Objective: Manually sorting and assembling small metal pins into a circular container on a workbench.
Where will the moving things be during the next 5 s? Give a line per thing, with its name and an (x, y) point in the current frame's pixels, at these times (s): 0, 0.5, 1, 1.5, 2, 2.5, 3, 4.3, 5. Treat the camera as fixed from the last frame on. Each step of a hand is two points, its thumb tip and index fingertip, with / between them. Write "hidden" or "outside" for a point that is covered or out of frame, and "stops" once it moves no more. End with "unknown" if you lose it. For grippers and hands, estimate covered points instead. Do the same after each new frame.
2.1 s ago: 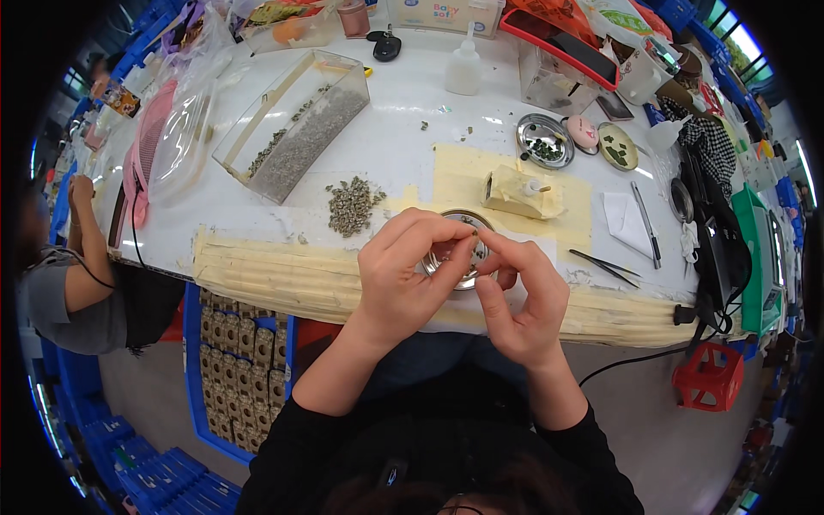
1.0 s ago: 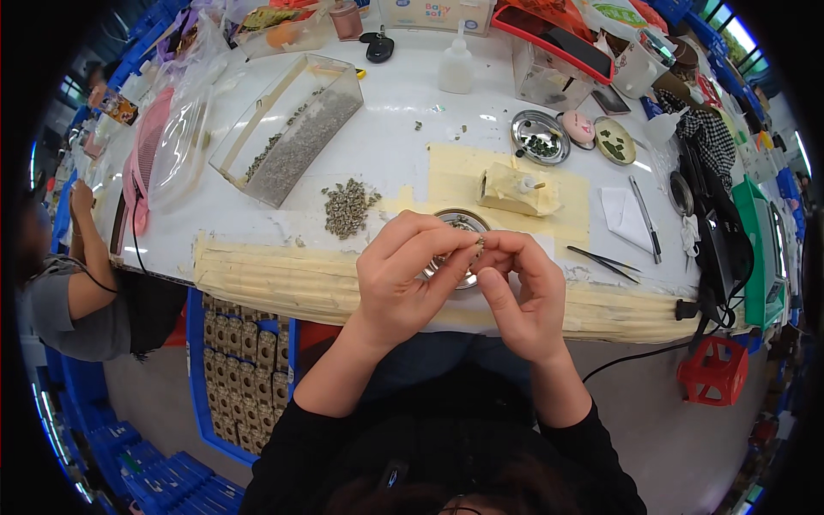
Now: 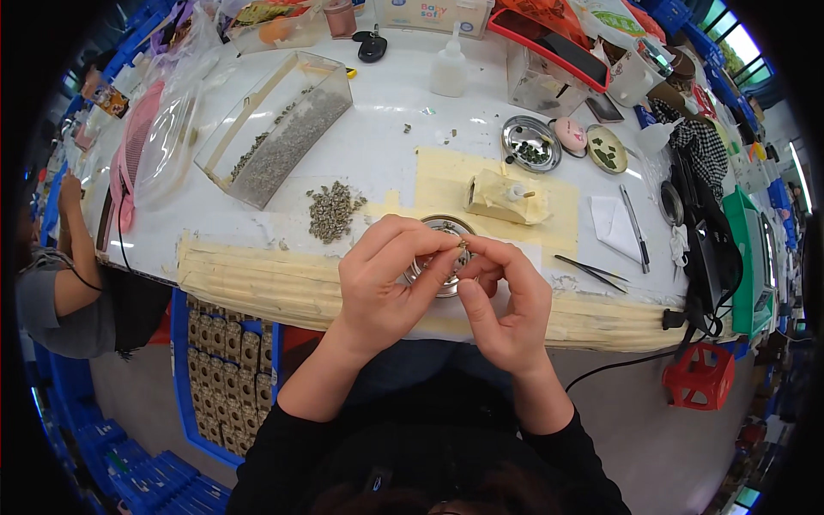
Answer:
small metal jewelry piece: (463, 243) (459, 241) (459, 241) (461, 244) (452, 236) (458, 242) (447, 238) stops

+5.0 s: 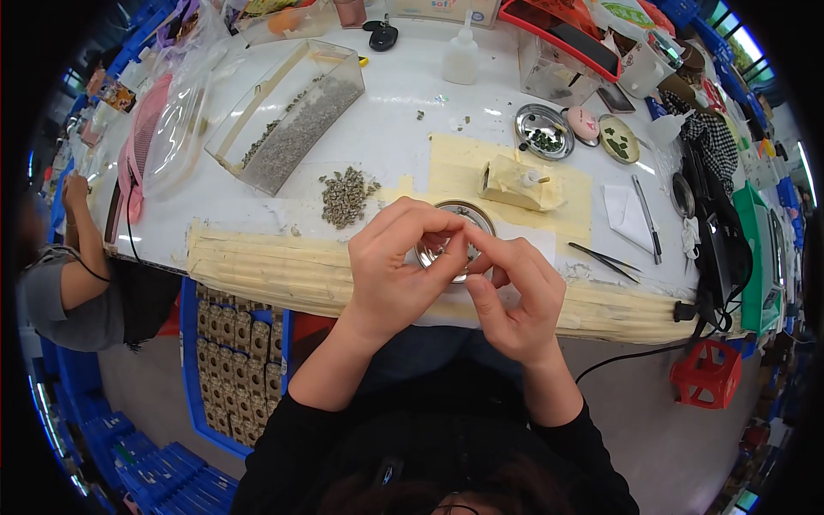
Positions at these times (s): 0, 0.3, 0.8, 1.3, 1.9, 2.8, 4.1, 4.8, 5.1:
right hand: (465, 275)/(473, 224) (462, 266)/(472, 218) (460, 272)/(469, 221) (461, 269)/(474, 214) (471, 262)/(475, 229) (465, 270)/(475, 219) (471, 259)/(480, 217) (463, 271)/(472, 223) (478, 256)/(491, 218)

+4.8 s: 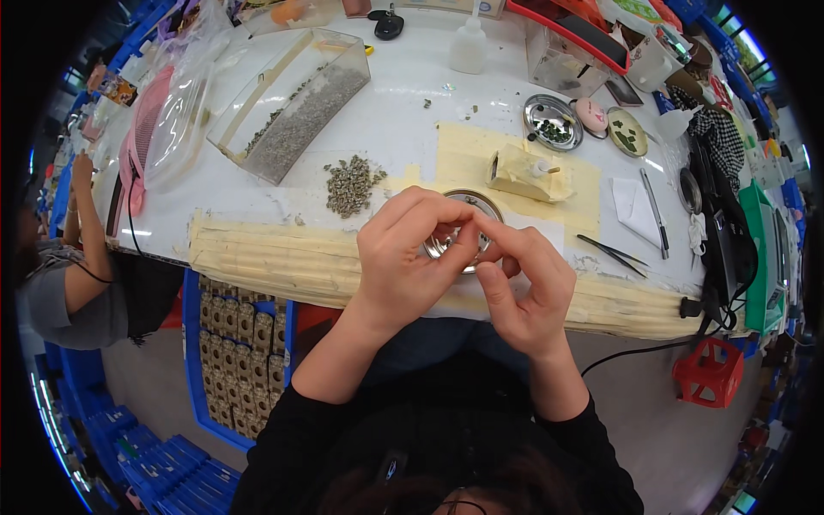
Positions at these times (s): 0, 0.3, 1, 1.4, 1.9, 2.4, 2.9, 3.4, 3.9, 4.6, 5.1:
small metal jewelry piece: (474, 215) (472, 209) (457, 230) (463, 233) (475, 234) (449, 229) (416, 205) hidden hidden hidden hidden
small metal jewelry piece: hidden hidden hidden hidden hidden hidden hidden hidden (408, 169) (502, 241) (499, 241)
left hand: (469, 221)/(469, 212) (462, 215)/(461, 206) (441, 240)/(445, 229) (448, 242)/(451, 230) (461, 245)/(464, 228) (439, 241)/(442, 226) (407, 217)/(407, 206) (379, 176)/(374, 169) (394, 179)/(394, 172) (484, 244)/(495, 228) (482, 251)/(492, 229)
right hand: (471, 262)/(481, 213) (486, 247)/(500, 208) (482, 259)/(477, 228) (480, 259)/(476, 228) (489, 269)/(482, 233) (500, 254)/(492, 223) (506, 250)/(497, 223) (507, 249)/(495, 222) (503, 249)/(494, 224) (496, 250)/(497, 242) (496, 247)/(494, 239)

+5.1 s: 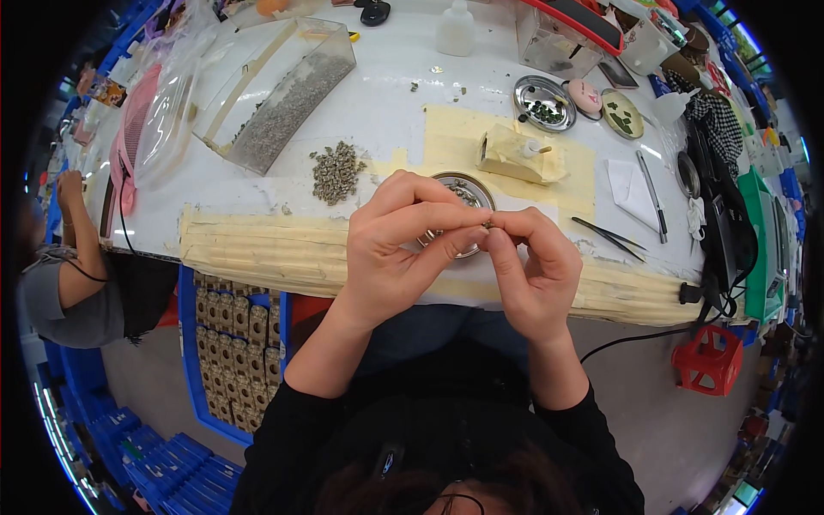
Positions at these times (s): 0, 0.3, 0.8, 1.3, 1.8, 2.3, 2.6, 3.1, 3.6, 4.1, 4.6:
small metal jewelry piece: (489, 224) (489, 224) (491, 233) (490, 224) (493, 225) (489, 218) (485, 218) (488, 220) (484, 220) (479, 218) (467, 204)
left hand: (473, 235)/(482, 211) (470, 228)/(479, 211) (474, 242)/(482, 217) (473, 227)/(482, 209) (478, 232)/(481, 215) (475, 226)/(475, 212) (471, 223)/(475, 208) (472, 233)/(474, 217) (471, 231)/(471, 215) (465, 227)/(466, 212) (452, 212)/(454, 199)
right hand: (487, 231)/(485, 222) (490, 227)/(492, 225) (495, 233)/(493, 233) (491, 229)/(492, 227) (498, 229)/(496, 227) (496, 226)/(497, 211) (492, 226)/(491, 210) (491, 225)/(494, 212) (491, 225)/(492, 211) (501, 219)/(503, 204) (547, 154)/(554, 143)

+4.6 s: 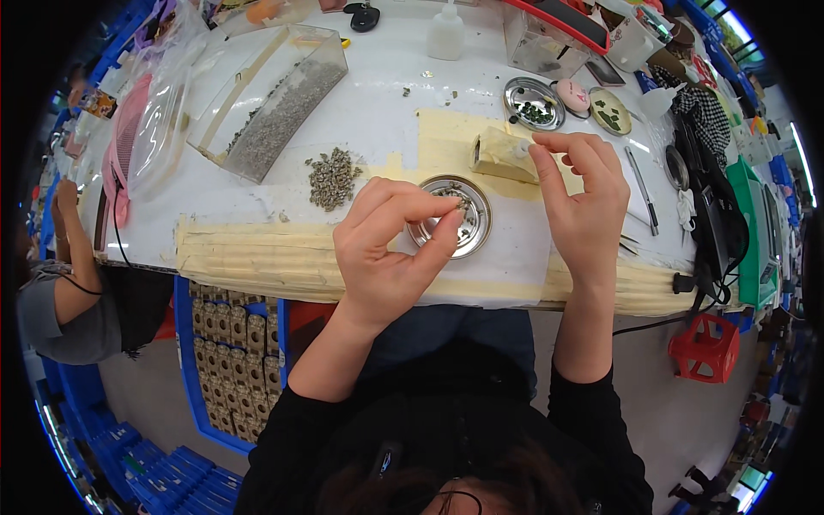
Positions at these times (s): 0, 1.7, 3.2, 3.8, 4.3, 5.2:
thin glue applicator stick: (533, 143) (497, 199) (539, 146) stops
right hand: (537, 154)/(544, 143) (525, 193)/(507, 188) (486, 210)/(465, 218) (470, 228)/(472, 205) (475, 220)/(474, 207) (451, 247)/(461, 210)

